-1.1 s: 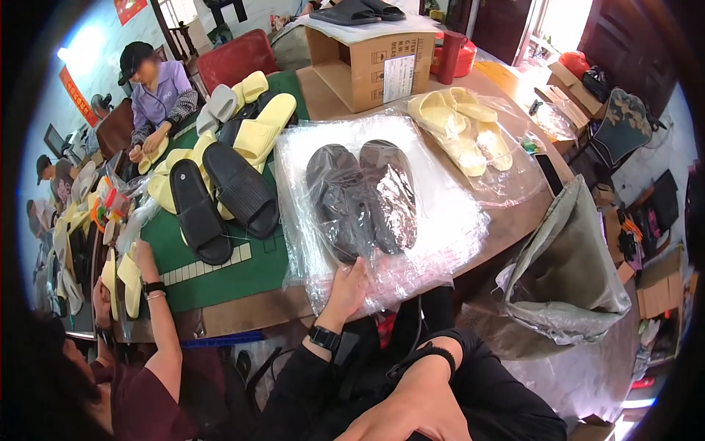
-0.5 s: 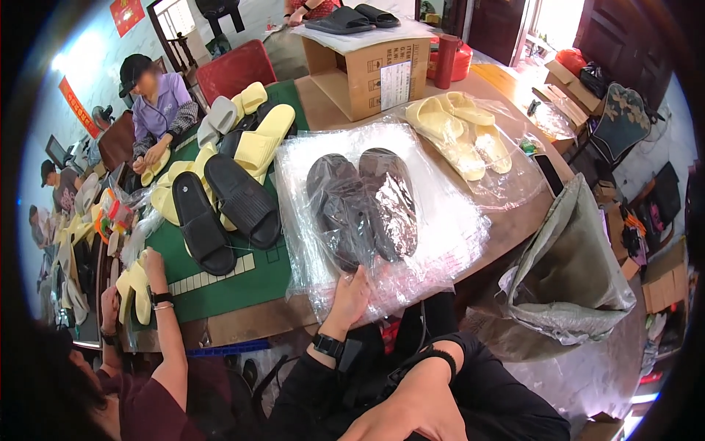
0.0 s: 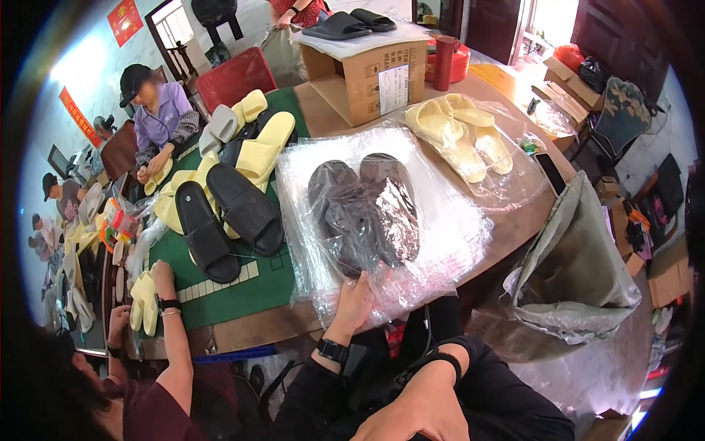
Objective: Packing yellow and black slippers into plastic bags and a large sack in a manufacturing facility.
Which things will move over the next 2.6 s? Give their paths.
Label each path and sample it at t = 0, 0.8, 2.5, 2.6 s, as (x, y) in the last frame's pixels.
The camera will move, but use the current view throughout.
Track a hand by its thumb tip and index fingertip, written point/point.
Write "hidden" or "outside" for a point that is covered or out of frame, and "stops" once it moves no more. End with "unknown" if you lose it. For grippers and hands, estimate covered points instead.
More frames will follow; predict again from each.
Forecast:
black slipper with white sticker: (206, 233) (206, 233) (191, 243) (193, 240)
left hand: (364, 277)/(371, 267) (362, 277)/(370, 271) (242, 220)/(219, 198) (245, 221)/(223, 199)
right hand: outside outside (413, 237)/(414, 234) (416, 235)/(415, 232)

